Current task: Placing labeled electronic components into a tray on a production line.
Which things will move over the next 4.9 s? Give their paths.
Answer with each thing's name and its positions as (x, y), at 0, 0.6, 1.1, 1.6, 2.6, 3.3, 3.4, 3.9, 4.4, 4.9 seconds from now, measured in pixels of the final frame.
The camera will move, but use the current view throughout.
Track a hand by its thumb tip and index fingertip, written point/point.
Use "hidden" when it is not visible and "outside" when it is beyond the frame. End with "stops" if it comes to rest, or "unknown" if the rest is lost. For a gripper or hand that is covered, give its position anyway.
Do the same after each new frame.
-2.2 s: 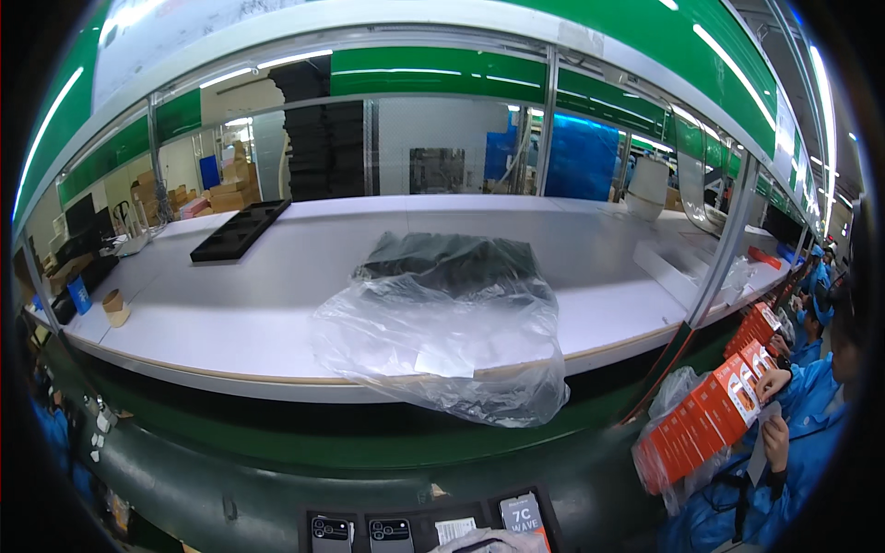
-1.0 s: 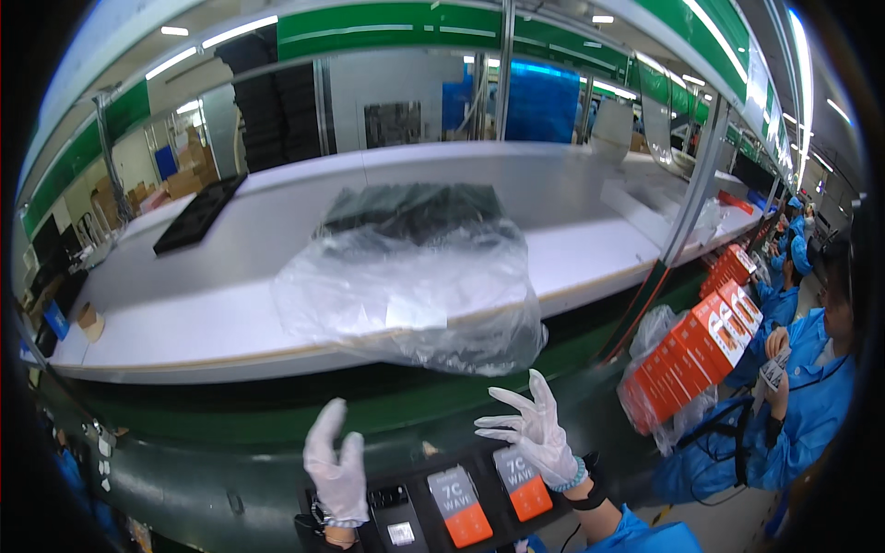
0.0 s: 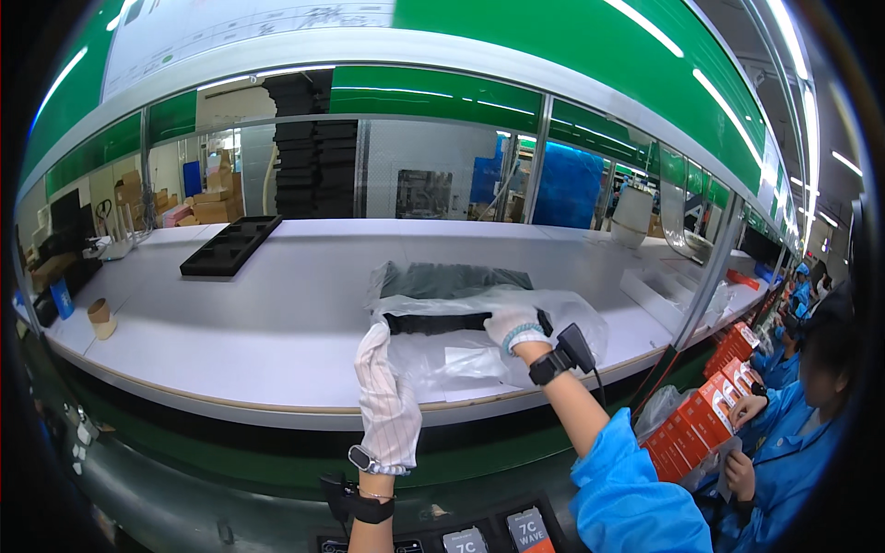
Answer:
clear plastic bag: (470, 332) (474, 343) (475, 346) (473, 349) (478, 368) stops
stack of black phone cases: hidden hidden hidden (513, 329) (614, 450) (562, 524) (564, 521) (567, 517) (562, 516) (563, 511)
left hand: (414, 385)/(380, 340) (428, 403)/(399, 358) (440, 406)/(427, 364) (439, 404)/(428, 368) (500, 496)/(515, 488) (474, 513)/(488, 501) (471, 513)/(483, 503) (455, 529)/(463, 517) (471, 528)/(480, 524) outside/(422, 551)
right hand: (486, 316)/(496, 316) (495, 310)/(509, 302) (504, 322)/(526, 312) (503, 346)/(535, 325) (652, 473)/(620, 467) (560, 540)/(556, 535) (563, 534)/(566, 520) (552, 515)/(555, 511) (543, 527)/(564, 501) (543, 520)/(563, 494)

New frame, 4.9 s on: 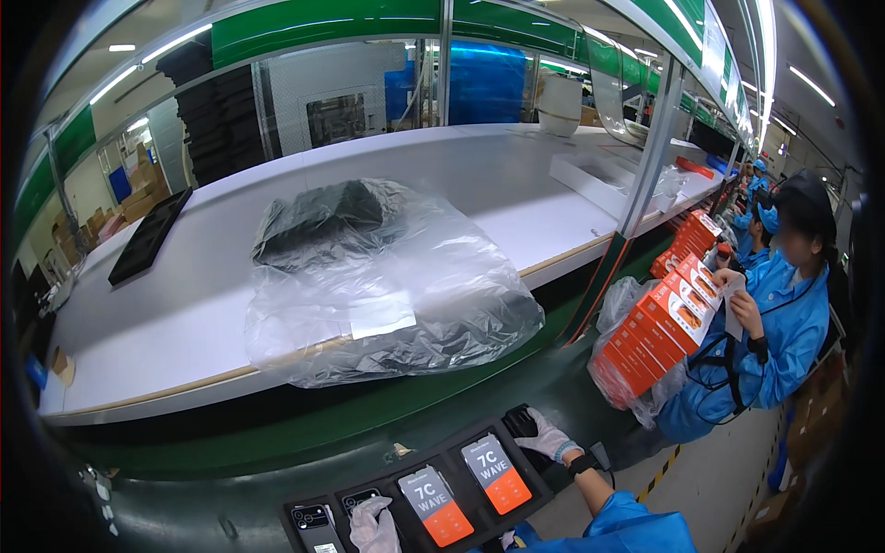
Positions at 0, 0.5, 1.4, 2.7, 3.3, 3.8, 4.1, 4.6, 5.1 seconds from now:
clear plastic bag: (384, 288) (384, 288) (370, 250) (345, 256) (366, 247) (375, 243) (392, 266) (390, 289) (390, 289)
stack of black phone cases: hidden hidden hidden hidden (365, 211) (418, 218) (594, 360) (594, 395) (572, 402)
left hand: (386, 511)/(387, 501) (381, 500)/(382, 489) (289, 309)/(263, 279) (270, 333)/(230, 298) (287, 332)/(261, 291) (307, 335)/(281, 291) (314, 354)/(286, 317) (339, 438)/(301, 415) (350, 476)/(314, 456)
right hand: (515, 441)/(532, 408) (539, 410)/(549, 399) (399, 238)/(398, 216) (357, 212)/(374, 208) (349, 210)/(368, 207) (442, 205)/(432, 204) (648, 379)/(627, 359) (598, 405)/(598, 389) (581, 408)/(581, 409)

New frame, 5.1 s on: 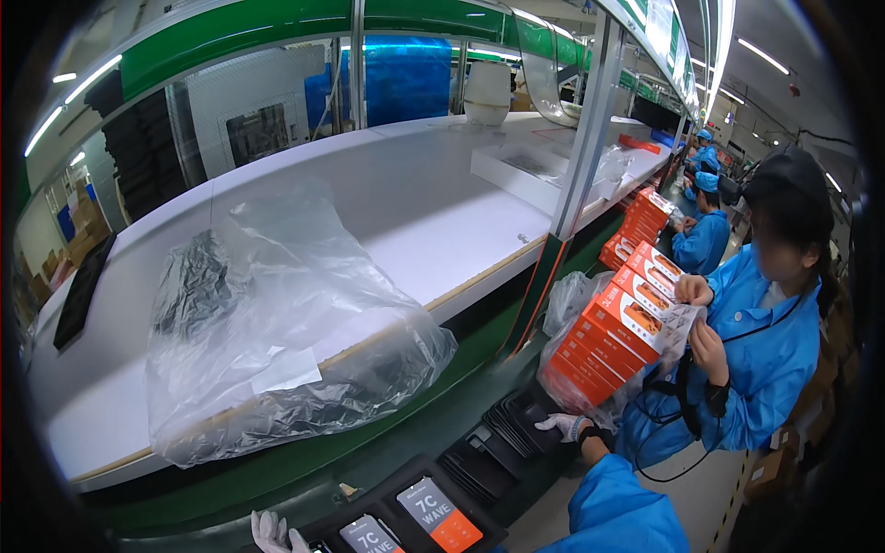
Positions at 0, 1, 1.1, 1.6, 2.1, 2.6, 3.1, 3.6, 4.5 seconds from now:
stack of black phone cases: (526, 419) (527, 414) (527, 414) (527, 414) (527, 414) (527, 414) (527, 414) (526, 416) (502, 438)
left hand: (293, 530)/(255, 513) (309, 530)/(279, 513) (313, 529)/(285, 512) (446, 508)/(447, 487) (493, 482)/(487, 477) (492, 481)/(484, 478) (509, 494)/(502, 481) (500, 490)/(496, 475) (518, 489)/(508, 483)
right hand: (537, 423)/(538, 420) (495, 449)/(500, 440) (497, 455)/(504, 448) (475, 477)/(484, 469) (483, 427)/(477, 422) (483, 428)/(486, 427) (441, 457)/(458, 461) (553, 399)/(561, 408) (501, 439)/(517, 436)

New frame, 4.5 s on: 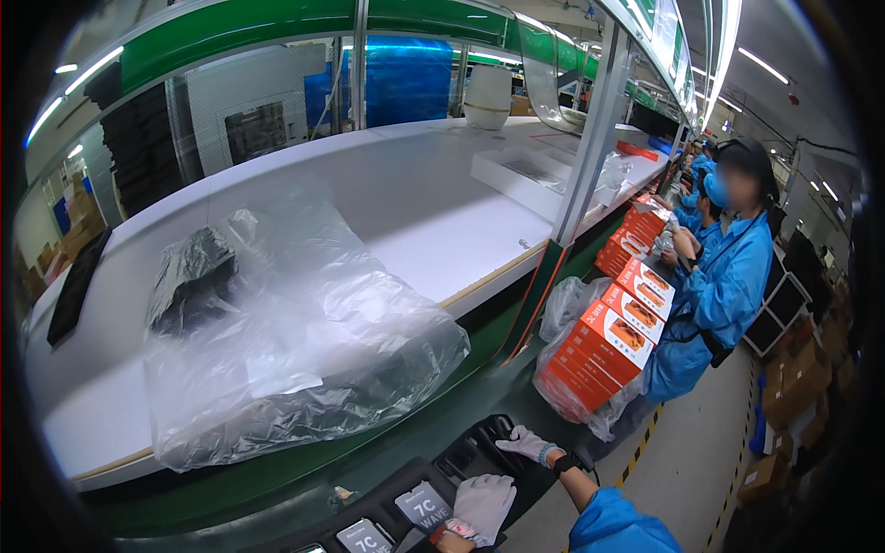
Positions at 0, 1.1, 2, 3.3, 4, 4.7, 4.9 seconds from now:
black phone case: hidden (457, 505) outside outside outside outside outside
left hand: (516, 494)/(505, 488) outside outside outside outside outside outside
right hand: (498, 444)/(513, 441) (464, 515)/(452, 469) outside/(351, 549) outside outside outside outside/(309, 531)

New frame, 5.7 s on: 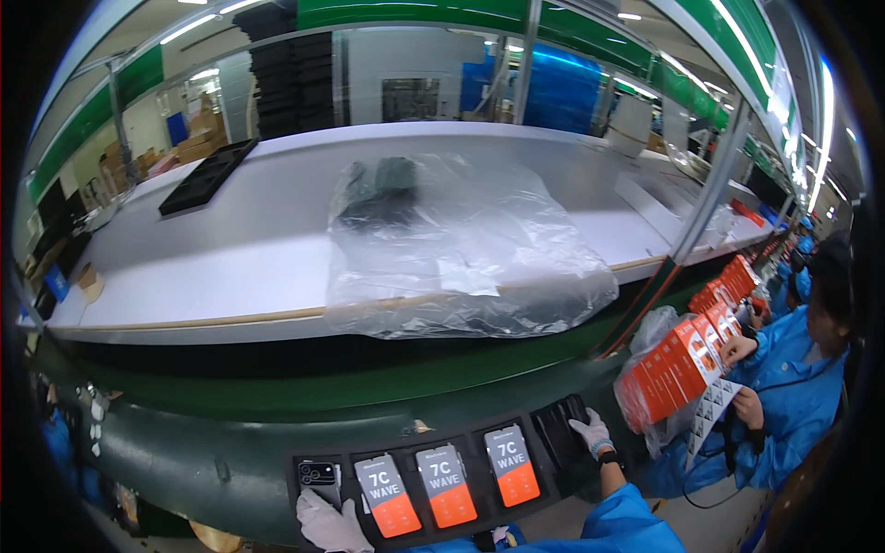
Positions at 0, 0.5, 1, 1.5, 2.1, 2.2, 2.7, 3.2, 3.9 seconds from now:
gray smartphone with 7C Wave film: (319, 487) (332, 490) (328, 493) (276, 492) (267, 499) (284, 498) (319, 513) (321, 525) (333, 523)
black phone case: (578, 415) (602, 404) (549, 419) (312, 502) (294, 490) (297, 494) (325, 501) (324, 512) (335, 516)
left hand: (344, 504)/(309, 492) (356, 494)/(313, 495) (339, 495)/(328, 480) (247, 488)/(245, 462) (251, 508)/(269, 482) (265, 505)/(281, 483) (296, 504)/(315, 493) (303, 515)/(308, 503) (310, 506)/(309, 490)
right hand: (571, 422)/(590, 408) (594, 407)/(608, 395) (542, 403)/(538, 389) (319, 532)/(312, 481) (294, 522)/(290, 479) (291, 520)/(290, 482) (323, 511)/(317, 491) (328, 516)/(321, 503) (328, 505)/(322, 492)

